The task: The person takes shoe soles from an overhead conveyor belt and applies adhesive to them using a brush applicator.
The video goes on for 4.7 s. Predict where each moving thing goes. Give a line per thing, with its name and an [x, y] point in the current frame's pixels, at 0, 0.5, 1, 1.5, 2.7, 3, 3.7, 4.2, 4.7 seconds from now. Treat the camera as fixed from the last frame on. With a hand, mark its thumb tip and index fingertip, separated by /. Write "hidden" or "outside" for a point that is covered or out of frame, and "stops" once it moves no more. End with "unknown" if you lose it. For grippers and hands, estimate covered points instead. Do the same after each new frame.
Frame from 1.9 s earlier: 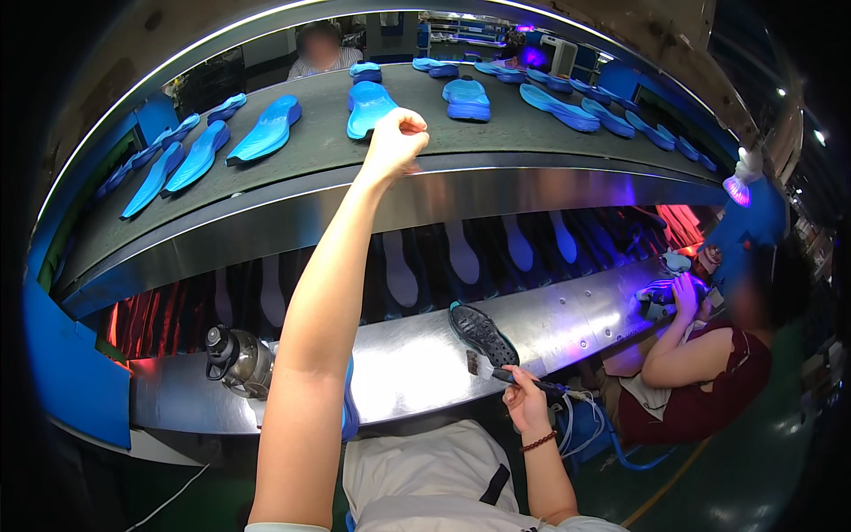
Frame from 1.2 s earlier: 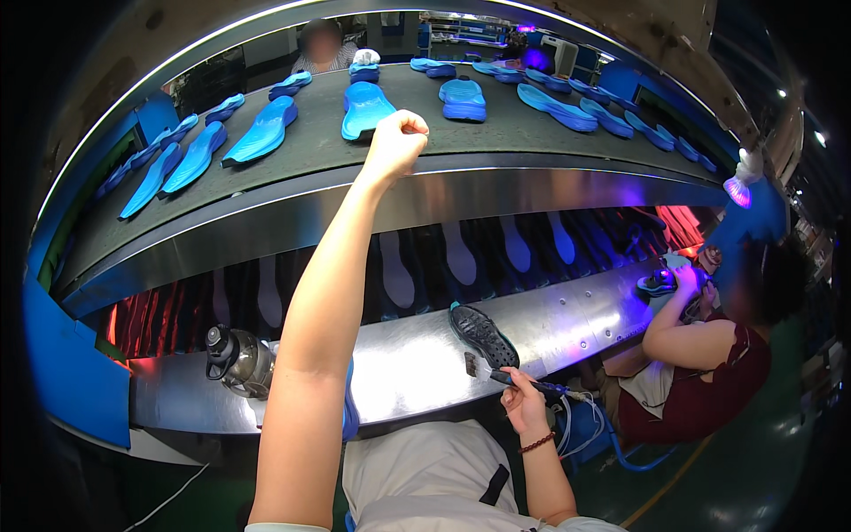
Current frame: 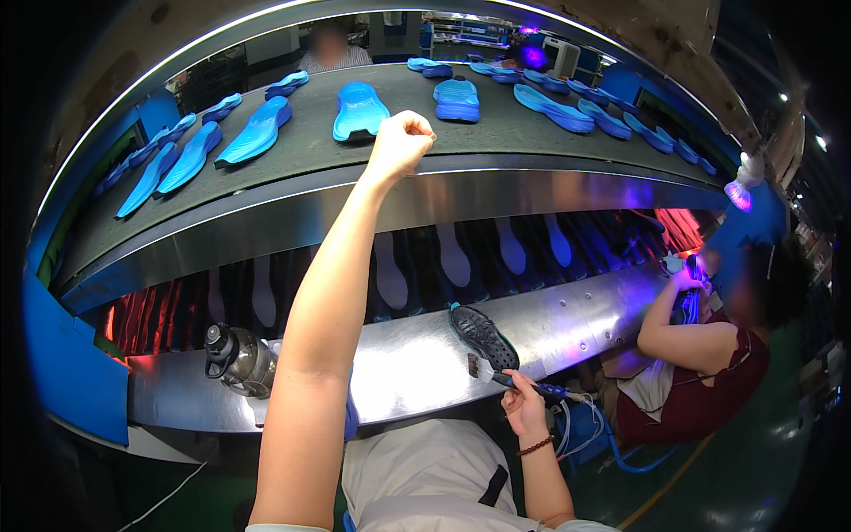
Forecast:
black-handled glue brush: [511, 380] [512, 379] [515, 378] [520, 378] [529, 376] [530, 376] [534, 374] stops
left hand: [425, 142]/[429, 135] [436, 138]/[433, 138] [437, 144]/[439, 138] [444, 139]/[446, 138] unknown
right hand: [517, 374]/[506, 372] [519, 372]/[508, 370] [522, 371]/[511, 368] [526, 370]/[515, 369] [538, 371]/[526, 369] [539, 371]/[528, 369] [544, 368]/[532, 367] stops

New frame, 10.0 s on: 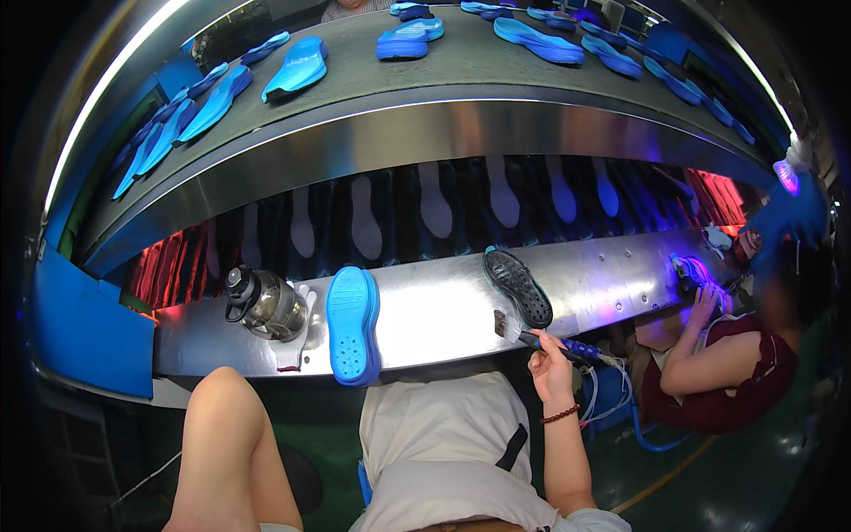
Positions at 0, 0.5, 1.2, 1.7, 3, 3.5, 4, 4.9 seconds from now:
black-handled glue brush: [536, 342] [535, 340] [543, 336] [547, 329] [482, 302] [450, 367] [469, 355] [489, 381]
blue shoe sole: [408, 40] [408, 40] [408, 40] [390, 33] [436, 357] [402, 329] [424, 338] [347, 317]
right hand: [545, 335]/[534, 331] [545, 333]/[536, 330] [555, 331]/[546, 326] [559, 327]/[550, 321] [480, 300]/[475, 289] [439, 368]/[436, 354] [455, 363]/[442, 350] [483, 388]/[470, 374]

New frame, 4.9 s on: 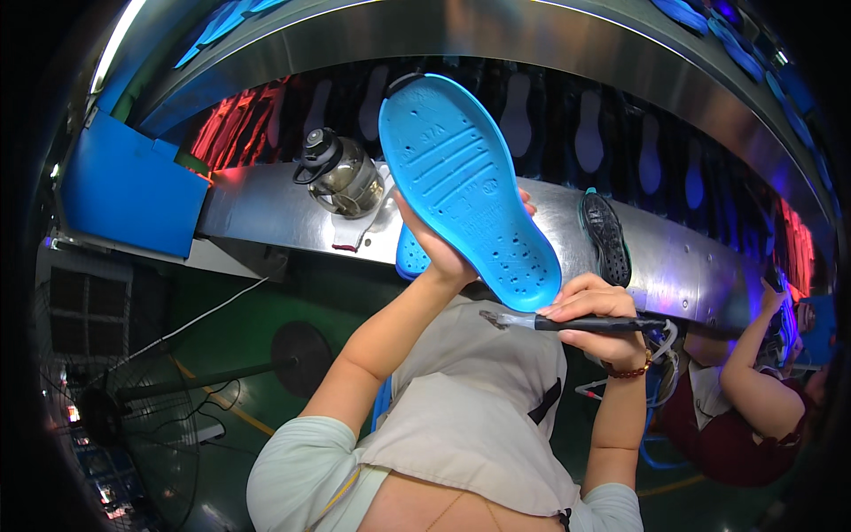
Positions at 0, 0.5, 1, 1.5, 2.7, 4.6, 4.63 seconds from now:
black-handled glue brush: [572, 323] [573, 304] [571, 312] [586, 324] [601, 332] [553, 327] [557, 326]
blue shoe sole: [465, 193] [461, 171] [562, 172] [570, 261] [493, 226] [515, 148] [515, 149]
left hand: [384, 193]/[499, 165] [377, 170]/[490, 144] [488, 220]/[535, 204] [531, 234]/[554, 258] [413, 180]/[473, 184] [457, 179]/[508, 165] [456, 178]/[508, 164]
right hand: [562, 329]/[556, 309] [560, 312]/[554, 295] [555, 321]/[554, 298] [572, 333]/[568, 313] [591, 341]/[590, 319] [540, 333]/[538, 312] [549, 328]/[550, 306]

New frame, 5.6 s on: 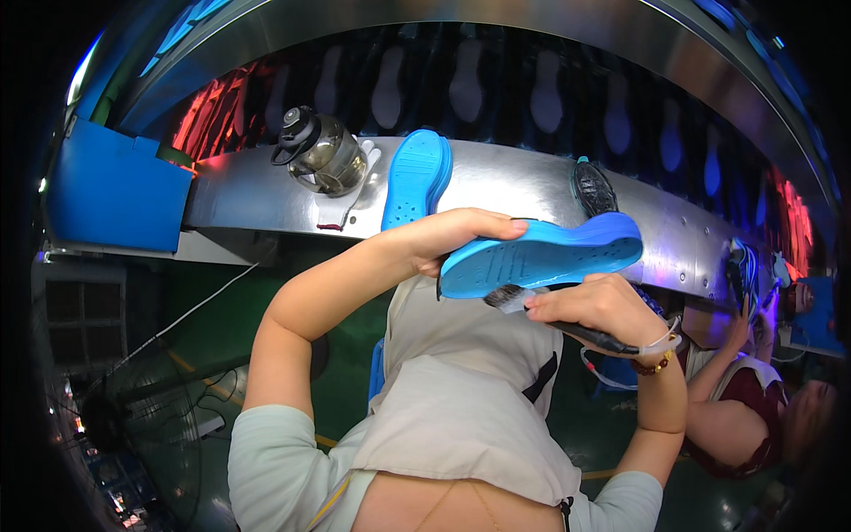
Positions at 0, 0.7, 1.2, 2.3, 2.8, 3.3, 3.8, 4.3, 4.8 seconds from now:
black-handled glue brush: [565, 323] [622, 227] [626, 269] [630, 281] [658, 277] [614, 245] [543, 229] [569, 247] [591, 250]
blue shoe sole: [539, 255] [531, 225] [527, 37] outside outside outside hidden hidden hidden
blue shoe sole: hidden hidden hidden outside outside [539, 234] [518, 216] [533, 234] [504, 187]
left hand: [528, 223]/[539, 237] [494, 202]/[519, 211] [435, 15]/[516, 17] outside [518, 38]/[531, 13] [498, 209]/[558, 228] [471, 186]/[530, 195] [476, 182]/[551, 196] [426, 174]/[530, 170]
right hand: [563, 321]/[546, 311] [610, 225]/[604, 212] [629, 269]/[622, 254] [629, 278]/[627, 266] [651, 270]/[655, 255] [618, 247]/[615, 229] [532, 223]/[534, 209] [556, 246]/[554, 226] [570, 265]/[567, 246]

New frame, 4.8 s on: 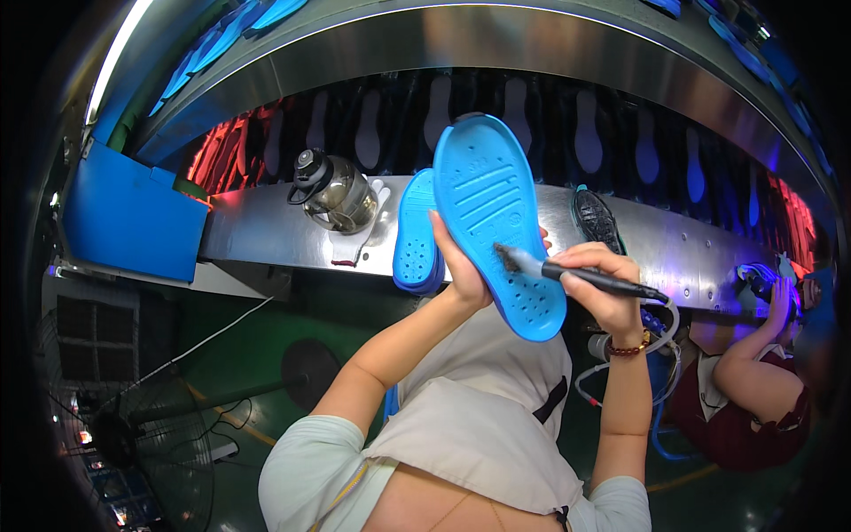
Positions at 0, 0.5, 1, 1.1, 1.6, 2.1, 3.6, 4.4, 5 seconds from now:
black-handled glue brush: [578, 275] [577, 327] [577, 286] [566, 297] [593, 341] [590, 333] [553, 331] [580, 314] [562, 319]
blue shoe sole: [495, 223] [461, 198] [497, 163] [529, 172] [571, 248] [530, 280] [501, 241] [477, 204] [531, 175]
left hand: [426, 214]/[522, 205] [384, 195]/[489, 173] [425, 189]/[514, 173] [463, 212]/[530, 197] [513, 241]/[548, 249] [499, 249]/[524, 262] [442, 195]/[515, 194] [412, 155]/[496, 153] [470, 206]/[512, 192]
right hand: [559, 291]/[556, 274] [567, 330]/[562, 312] [579, 292]/[572, 274] [572, 300]/[564, 280] [567, 355]/[560, 335] [577, 338]/[568, 321] [534, 329]/[529, 312] [570, 332]/[570, 312] [554, 320]/[550, 302]

